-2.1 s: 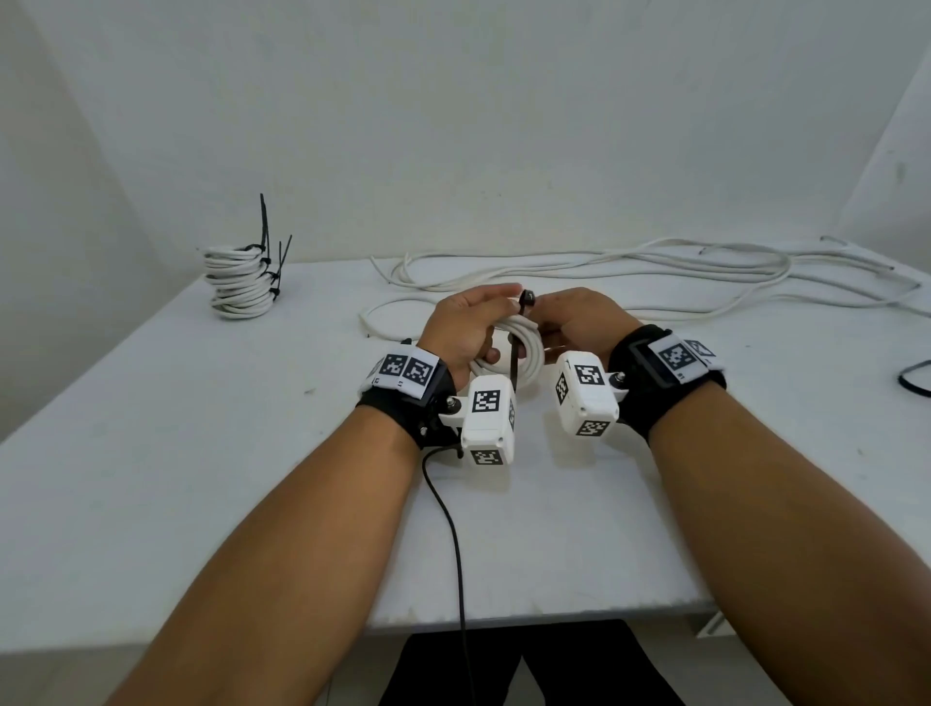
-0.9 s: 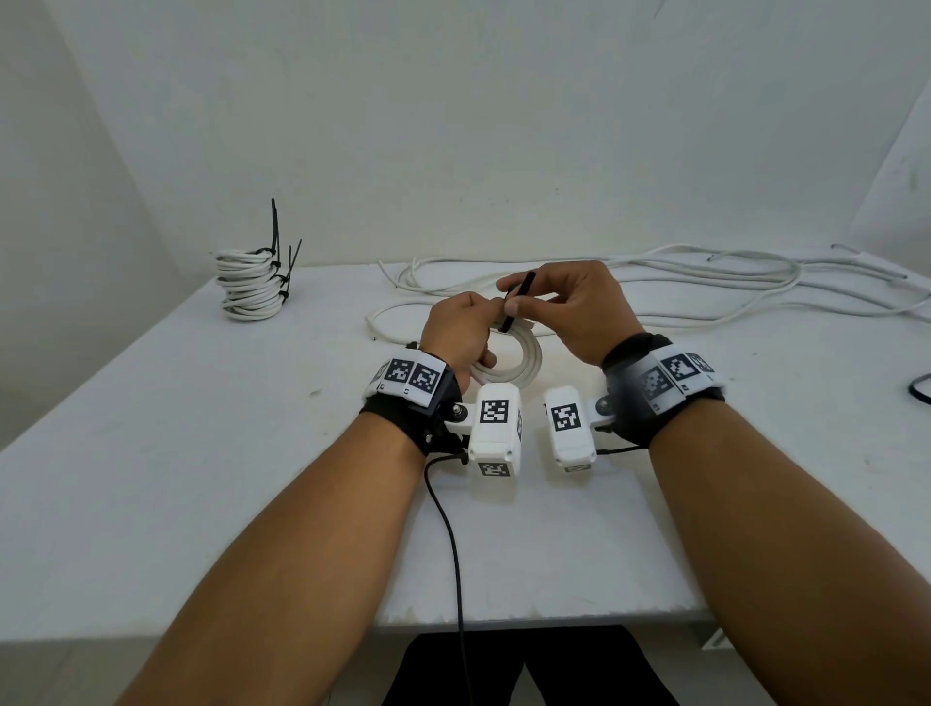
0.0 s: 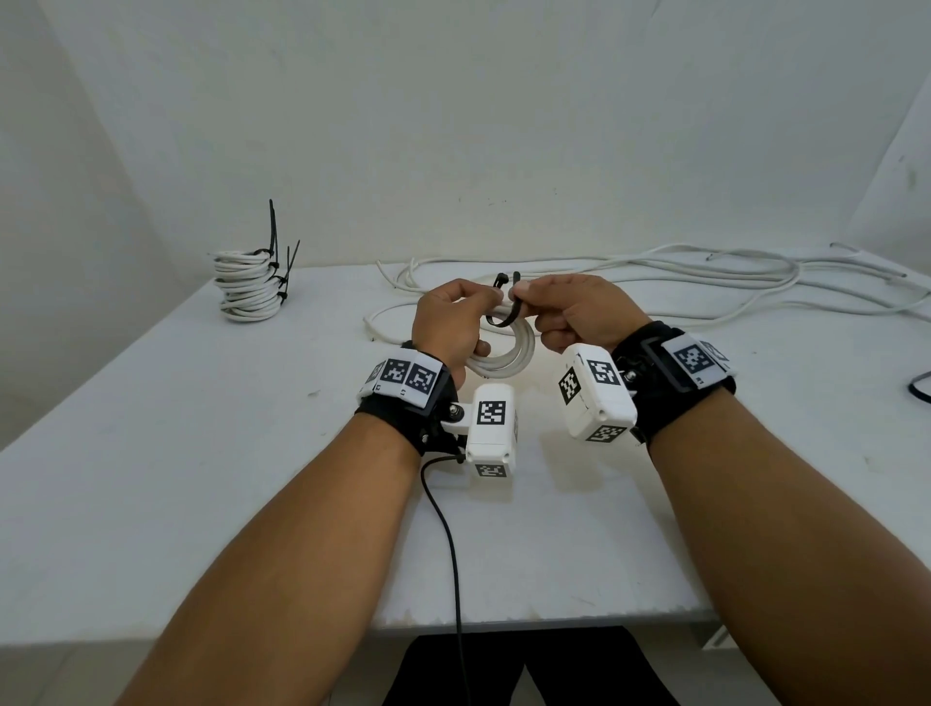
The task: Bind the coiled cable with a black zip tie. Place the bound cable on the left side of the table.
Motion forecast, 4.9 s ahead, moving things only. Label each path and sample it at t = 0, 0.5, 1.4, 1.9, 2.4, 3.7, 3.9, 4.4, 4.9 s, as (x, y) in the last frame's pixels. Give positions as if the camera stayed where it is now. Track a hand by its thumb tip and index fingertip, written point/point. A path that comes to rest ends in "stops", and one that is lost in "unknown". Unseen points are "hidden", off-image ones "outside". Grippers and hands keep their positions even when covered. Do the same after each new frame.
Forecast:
white cable: (505, 345) (508, 348) (502, 356) (509, 353) (528, 352) (363, 279) (297, 288) (275, 320) (257, 328)
black zip tie: (506, 313) (521, 307) (519, 319) (520, 310) (539, 293) (357, 233) (307, 251) (305, 307) (265, 322)
left hand: (496, 298)/(498, 300) (513, 293)/(513, 291) (513, 303)/(514, 307) (515, 297)/(519, 301) (522, 290)/(537, 308) (356, 294)/(361, 272) (288, 304)/(303, 285) (256, 334)/(277, 323) (230, 341)/(252, 334)
right hand: (518, 293)/(519, 304) (526, 295)/(522, 304) (513, 288)/(518, 301) (519, 280)/(518, 298) (555, 249)/(548, 271) (473, 380)/(507, 350) (480, 383)/(506, 348) (475, 385)/(504, 348) (478, 392)/(505, 349)

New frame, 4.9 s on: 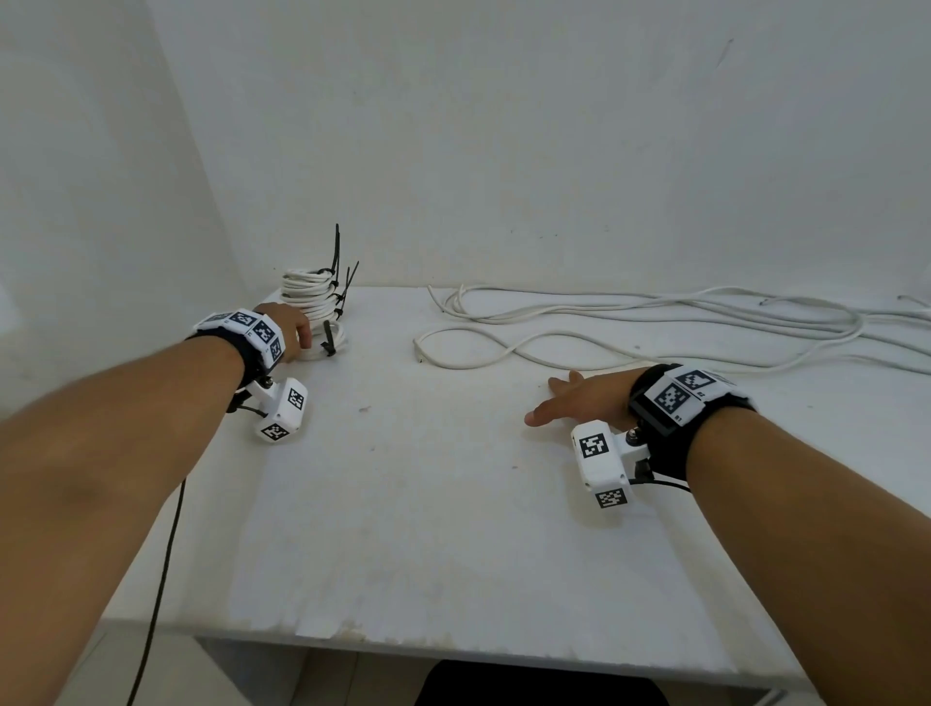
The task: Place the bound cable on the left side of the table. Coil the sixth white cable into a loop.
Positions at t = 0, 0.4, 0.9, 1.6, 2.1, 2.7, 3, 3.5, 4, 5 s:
white cable: (589, 338) (589, 338) (589, 338) (548, 320) (521, 338) (541, 380) (553, 354) (516, 348) (545, 358) (527, 367)
left hand: (291, 353)/(310, 347) (298, 289)/(325, 294) (455, 372)/(468, 365) (542, 319)/(552, 339) (516, 304)/(542, 300) (547, 369)/(563, 393) (559, 335)/(586, 355) (509, 307)/(523, 304) (549, 347)/(570, 373) (521, 354)/(543, 375)
right hand: (521, 422)/(548, 380) (528, 422)/(551, 378) (529, 419)/(551, 374) (566, 340)/(552, 314) (536, 345)/(536, 373) (550, 371)/(567, 366) (583, 313)/(585, 317) (520, 394)/(526, 410) (568, 334)/(571, 334) (534, 389)/(551, 383)

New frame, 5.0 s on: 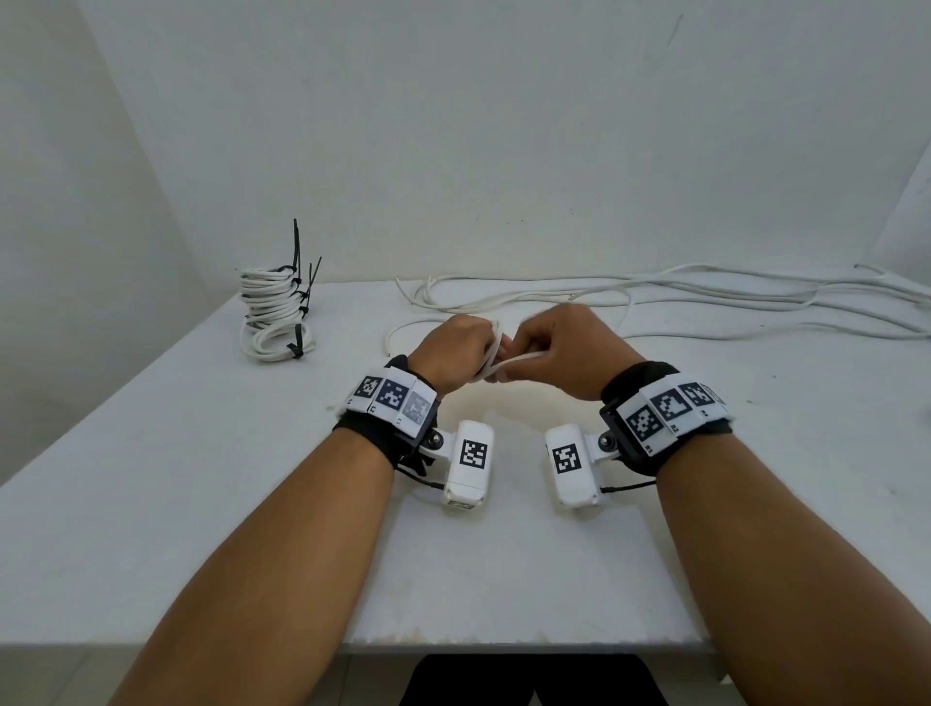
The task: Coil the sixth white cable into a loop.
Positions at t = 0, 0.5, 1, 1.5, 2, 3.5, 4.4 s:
white cable: (493, 354) (496, 313) (466, 307) (492, 374) (498, 314) (514, 369) (527, 323)
left hand: (486, 341)/(508, 361) (485, 297)/(516, 297) (449, 283)/(470, 277) (496, 366)/(515, 387) (481, 276)/(519, 298) (509, 267)/(544, 325) (515, 272)/(536, 304)
right hand: (499, 376)/(516, 368) (534, 287)/(524, 326) (494, 359)/(485, 367) (504, 360)/(526, 353) (528, 311)/(536, 347) (496, 351)/(500, 330) (533, 279)/(536, 286)

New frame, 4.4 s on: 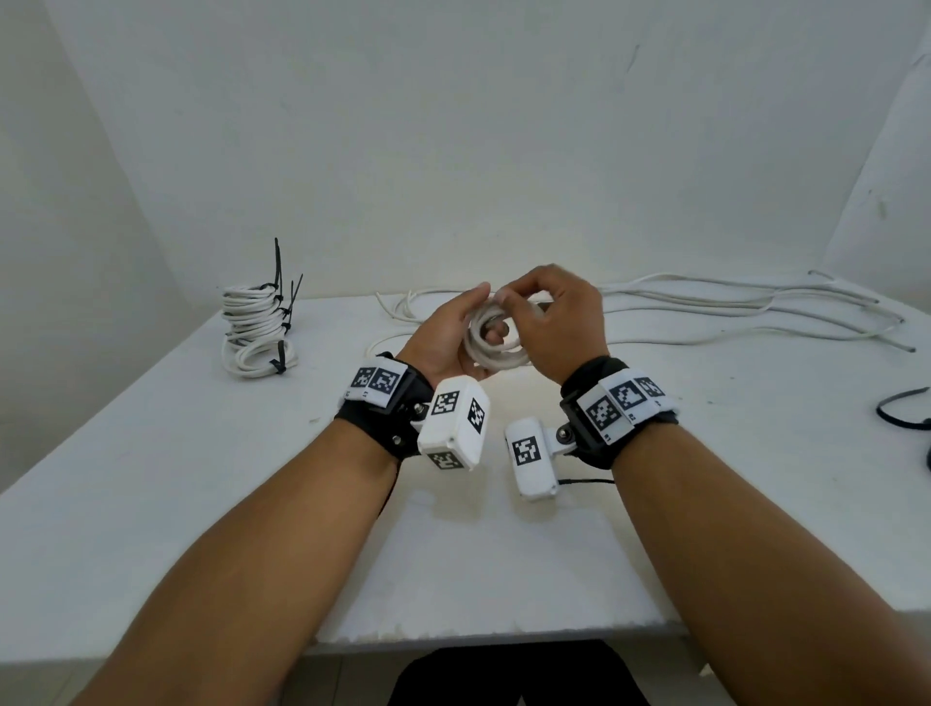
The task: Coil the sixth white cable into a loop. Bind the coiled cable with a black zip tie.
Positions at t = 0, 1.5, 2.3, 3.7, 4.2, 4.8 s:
white cable: (499, 335) (570, 366) (507, 383) (480, 356) (492, 381) (489, 380)
black zip tie: hidden (686, 338) (500, 380) (472, 346) (504, 328) (501, 351)
left hand: (487, 287)/(507, 316) (569, 325)/(569, 335) (498, 337)/(500, 348) (465, 318)/(473, 323) (483, 335)/(482, 348) (486, 332)/(480, 345)
right hand: (504, 293)/(506, 300) (722, 347)/(720, 354) (508, 350)/(517, 342) (501, 369)/(489, 337) (497, 338)/(493, 333) (502, 320)/(511, 323)

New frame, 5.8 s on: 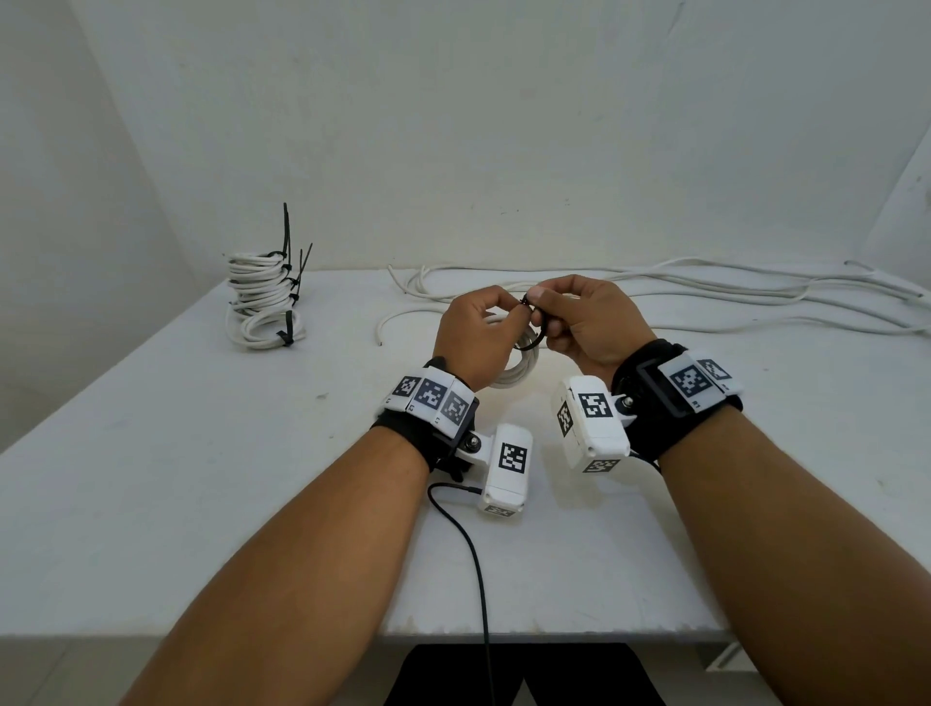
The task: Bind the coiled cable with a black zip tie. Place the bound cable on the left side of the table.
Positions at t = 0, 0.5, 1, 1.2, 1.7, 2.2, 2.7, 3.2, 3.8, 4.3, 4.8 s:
white cable: (514, 360) (510, 362) (509, 360) (511, 362) (516, 362) (523, 368) (533, 360) (433, 263) (259, 303) (269, 323) (268, 321)
black zip tie: (532, 326) (528, 327) (531, 325) (533, 326) (529, 323) (538, 333) (552, 303) (413, 206) (282, 278) (302, 308) (303, 305)
left hand: (522, 308)/(525, 319) (514, 311)/(514, 324) (520, 308)/(525, 312) (524, 313)/(531, 322) (523, 310)/(528, 322) (532, 316)/(539, 331) (536, 297)/(551, 326) (423, 247)/(430, 239) (275, 312)/(262, 295) (279, 319)/(286, 316) (399, 267)/(407, 273)
right hand: (532, 292)/(534, 296) (531, 308)/(528, 308) (536, 306)/(531, 309) (533, 301)/(543, 305) (533, 311)/(545, 308) (544, 302)/(543, 312) (545, 286)/(543, 305) (497, 340)/(513, 356) (469, 411)/(512, 357) (473, 414)/(512, 355) (476, 419)/(514, 357)

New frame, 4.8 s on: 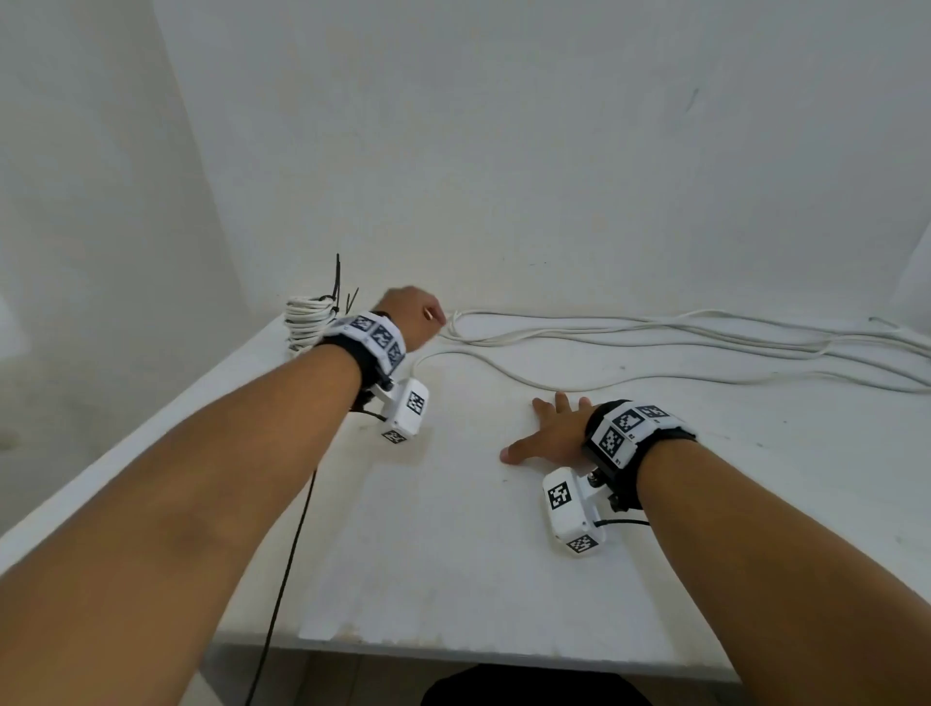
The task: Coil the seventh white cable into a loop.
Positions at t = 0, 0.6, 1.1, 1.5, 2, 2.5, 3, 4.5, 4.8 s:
white cable: (669, 376) (675, 375) (519, 329) (513, 333) (495, 352) (510, 398) (517, 358) (508, 376) (517, 386)
left hand: (436, 314)/(443, 319) (433, 358)/(443, 351) (519, 347)/(524, 376) (517, 338)/(528, 363) (490, 328)/(509, 330) (514, 381)/(530, 405) (511, 336)/(542, 342) (510, 371)/(518, 384) (519, 357)/(548, 390)
right hand: (501, 456)/(538, 398) (508, 441)/(534, 398) (538, 349)/(529, 299) (522, 345)/(510, 313) (502, 370)/(500, 394) (528, 377)/(532, 379) (532, 342)/(545, 384) (519, 399)/(523, 402) (535, 358)/(546, 351)

